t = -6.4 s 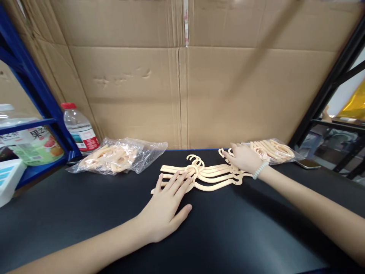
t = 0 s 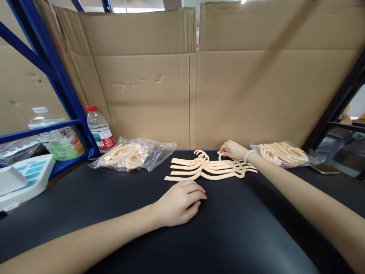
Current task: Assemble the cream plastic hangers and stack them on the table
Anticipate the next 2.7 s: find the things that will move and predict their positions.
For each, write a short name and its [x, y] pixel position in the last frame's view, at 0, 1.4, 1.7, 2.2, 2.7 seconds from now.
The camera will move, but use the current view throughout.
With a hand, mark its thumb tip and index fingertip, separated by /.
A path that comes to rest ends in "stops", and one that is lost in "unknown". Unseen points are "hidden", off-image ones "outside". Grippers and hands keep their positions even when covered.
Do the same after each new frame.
cream plastic hanger body with hook: [202, 174] [210, 170] [224, 165] [232, 167] [232, 169]
small curved cream hanger end piece: [222, 154] [161, 174] [154, 166] [166, 169] [167, 170]
left hand: [200, 203]/[209, 201] [183, 175]/[178, 180] [179, 173]/[178, 172] [180, 177]/[178, 179] [182, 179]/[180, 182]
right hand: [223, 154]/[221, 154] [219, 177]/[221, 179] [230, 173]/[227, 165] [235, 175]/[233, 174] [236, 176]/[232, 175]

